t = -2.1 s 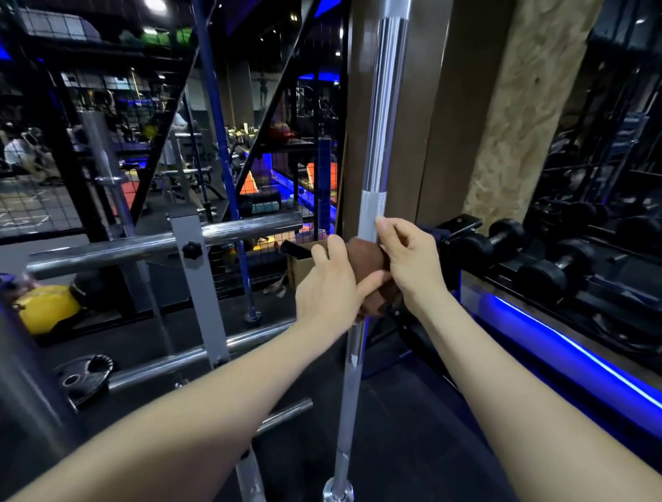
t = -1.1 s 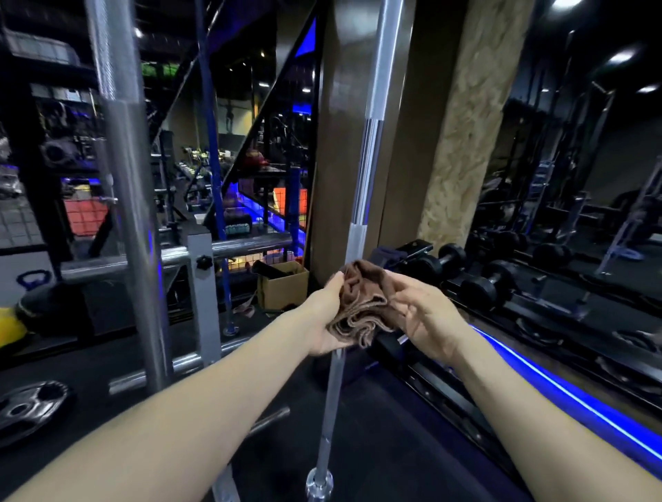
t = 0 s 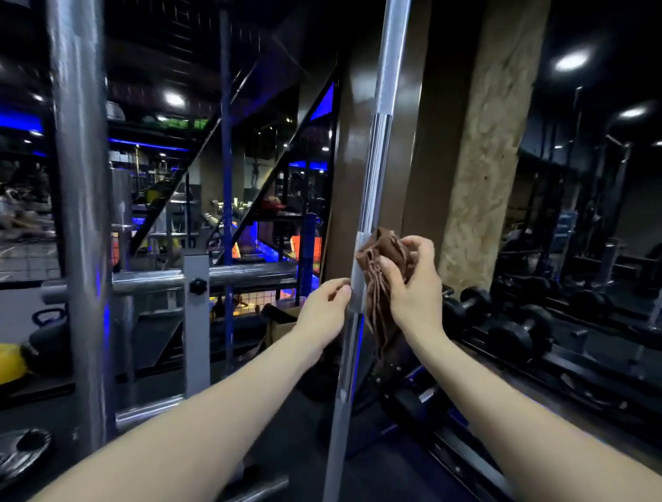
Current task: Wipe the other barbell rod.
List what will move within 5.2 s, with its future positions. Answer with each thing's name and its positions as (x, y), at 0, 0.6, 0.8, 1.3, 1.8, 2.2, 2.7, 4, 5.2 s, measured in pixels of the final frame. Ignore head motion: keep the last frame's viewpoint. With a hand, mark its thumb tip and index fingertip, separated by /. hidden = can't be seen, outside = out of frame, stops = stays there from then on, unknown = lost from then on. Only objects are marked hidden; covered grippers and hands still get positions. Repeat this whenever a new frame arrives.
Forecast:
brown cleaning cloth: (381, 285) (361, 283) (353, 296) (350, 281) (350, 270) (353, 263) (356, 267) (343, 342) (350, 317)
left hand: (347, 285)/(355, 278) (346, 305)/(359, 291) (342, 321)/(354, 303) (351, 333)/(351, 306) (348, 329)/(347, 298) (348, 330)/(346, 299) (347, 327)/(343, 297) (335, 353)/(335, 323) (345, 395)/(348, 384)
right hand: (382, 255)/(398, 243) (345, 278)/(369, 238) (338, 294)/(356, 255) (340, 274)/(334, 249) (341, 263)/(337, 239) (342, 251)/(338, 227) (340, 252)/(348, 223) (323, 333)/(324, 308) (333, 305)/(333, 278)

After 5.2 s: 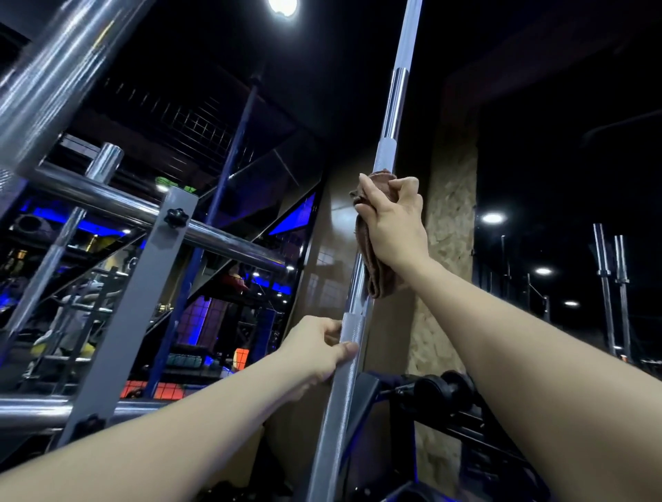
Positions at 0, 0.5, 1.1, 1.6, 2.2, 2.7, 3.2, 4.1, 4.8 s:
brown cleaning cloth: (374, 228) (375, 225) (366, 225) (364, 245) (363, 271) (363, 267) (362, 277) (355, 311) (350, 329)
left hand: (356, 345)/(359, 336) (364, 349)/(356, 332) (356, 349)/(348, 333) (363, 349)/(351, 331) (342, 390)/(343, 357) (343, 391)/(344, 366) (340, 391)/(339, 364) (323, 412)/(333, 384) (319, 421)/(330, 392)
right hand: (362, 198)/(363, 172) (366, 203)/(376, 179) (358, 197)/(365, 170) (353, 223)/(355, 196) (348, 257)/(347, 228) (351, 244)/(351, 215) (346, 256)/(347, 227) (334, 288)/(336, 262) (336, 312)/(339, 281)

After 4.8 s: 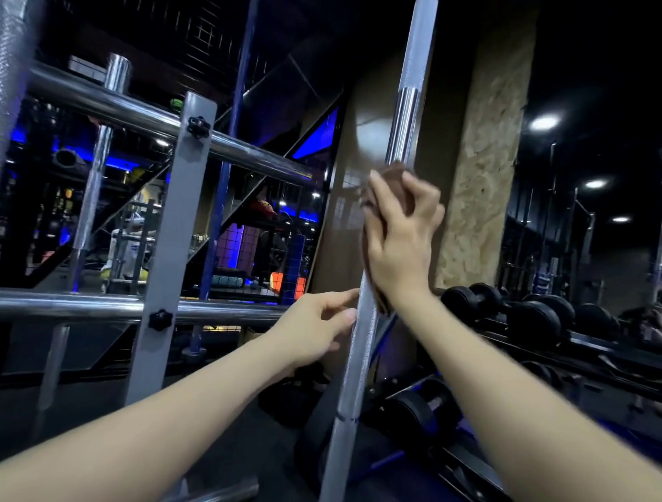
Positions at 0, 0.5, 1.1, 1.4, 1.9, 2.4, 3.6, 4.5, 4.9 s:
brown cleaning cloth: (383, 226) (382, 234) (375, 266) (382, 247) (378, 270) (374, 291) (375, 298) (394, 263) (397, 264)
left hand: (354, 308)/(363, 285) (354, 307)/(362, 286) (350, 307)/(367, 291) (357, 309)/(369, 289) (354, 300)/(367, 303) (351, 296)/(356, 319) (371, 316)/(383, 319) (356, 309)/(381, 318) (350, 313)/(379, 317)
right hand: (368, 209)/(370, 178) (368, 214)/(382, 177) (366, 239)/(386, 201) (374, 204)/(387, 170) (368, 226)/(396, 192) (362, 250)/(378, 215) (362, 271)/(367, 236) (363, 223)/(371, 200) (368, 222)/(374, 194)

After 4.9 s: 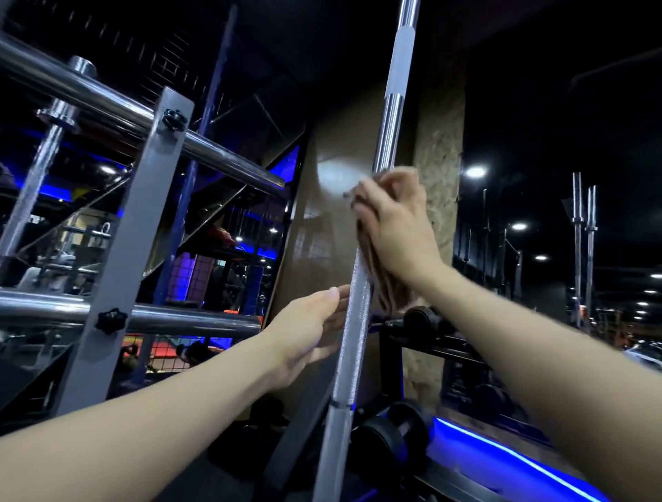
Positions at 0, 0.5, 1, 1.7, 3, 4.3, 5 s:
brown cleaning cloth: (381, 243) (368, 310) (355, 354) (360, 298) (342, 409) (336, 479) (333, 413)
left hand: (338, 289)/(367, 291) (332, 307)/(359, 314) (326, 342)/(354, 349) (321, 359)/(347, 366) (316, 400)/(342, 399) (309, 446)/(337, 436) (290, 449)/(321, 448)
right hand: (354, 201)/(357, 178) (340, 267)/(343, 238) (333, 320)/(340, 281) (345, 270)/(365, 230) (329, 384)/(367, 336) (324, 419)/(360, 367) (331, 365)/(373, 328)

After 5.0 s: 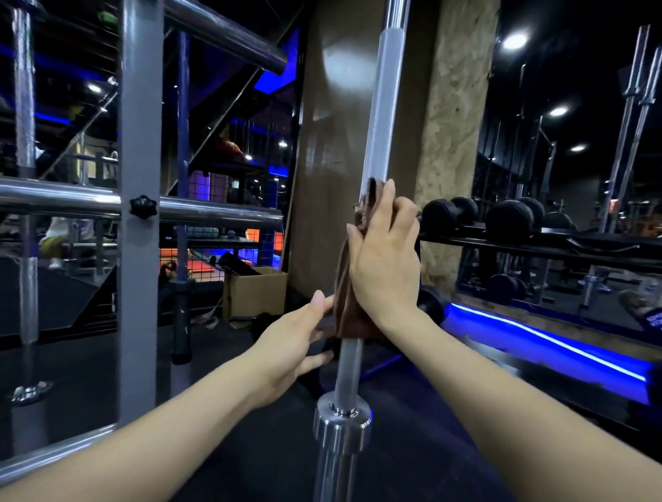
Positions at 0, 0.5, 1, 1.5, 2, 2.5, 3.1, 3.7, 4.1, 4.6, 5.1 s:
brown cleaning cloth: (358, 264) (361, 267) (360, 279) (361, 307) (366, 336) (378, 374) (418, 415) (379, 329) (416, 334) (383, 413) (372, 422)
left hand: (322, 292)/(349, 293) (313, 292)/(352, 304) (311, 307)/(350, 324) (315, 324)/(349, 337) (312, 337)/(346, 352) (311, 353)/(346, 367) (319, 324)/(345, 340) (325, 319)/(354, 330) (333, 317)/(354, 327) (326, 322)/(356, 333) (315, 337)/(350, 354)
right hand: (354, 222)/(394, 187) (351, 238)/(363, 194) (353, 253)/(358, 212) (348, 276)/(351, 236) (348, 302)/(347, 264) (351, 330)/(338, 298) (377, 368)/(370, 319) (363, 287)/(356, 266) (420, 283)/(408, 269) (362, 357)/(357, 351) (350, 375)/(346, 360)

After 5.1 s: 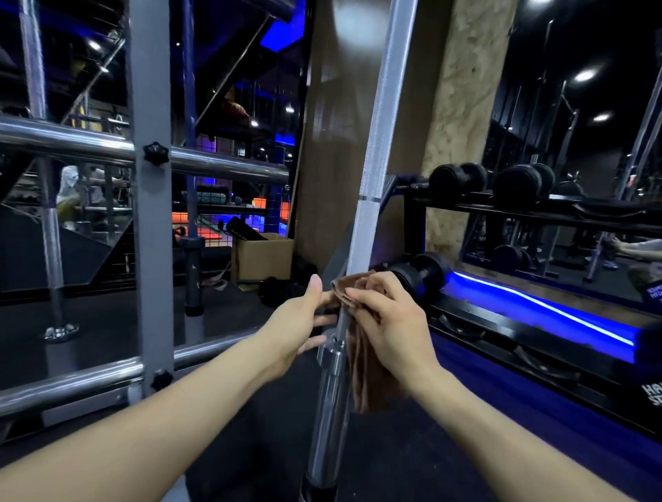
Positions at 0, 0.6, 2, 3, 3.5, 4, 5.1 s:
brown cleaning cloth: (367, 347) (365, 350) (384, 381) (428, 411) (413, 408) (352, 312) (364, 348)
left hand: (318, 272)/(350, 289) (308, 286)/(341, 309) (324, 307)/(349, 316) (367, 356)/(375, 374) (391, 351)/(407, 353) (318, 304)/(335, 330) (323, 304)/(341, 317)
right hand: (349, 307)/(346, 295) (339, 286)/(351, 290) (356, 322)/(361, 331) (402, 339)/(412, 340) (397, 385)/(389, 323) (356, 269)/(386, 226) (359, 330)/(355, 304)

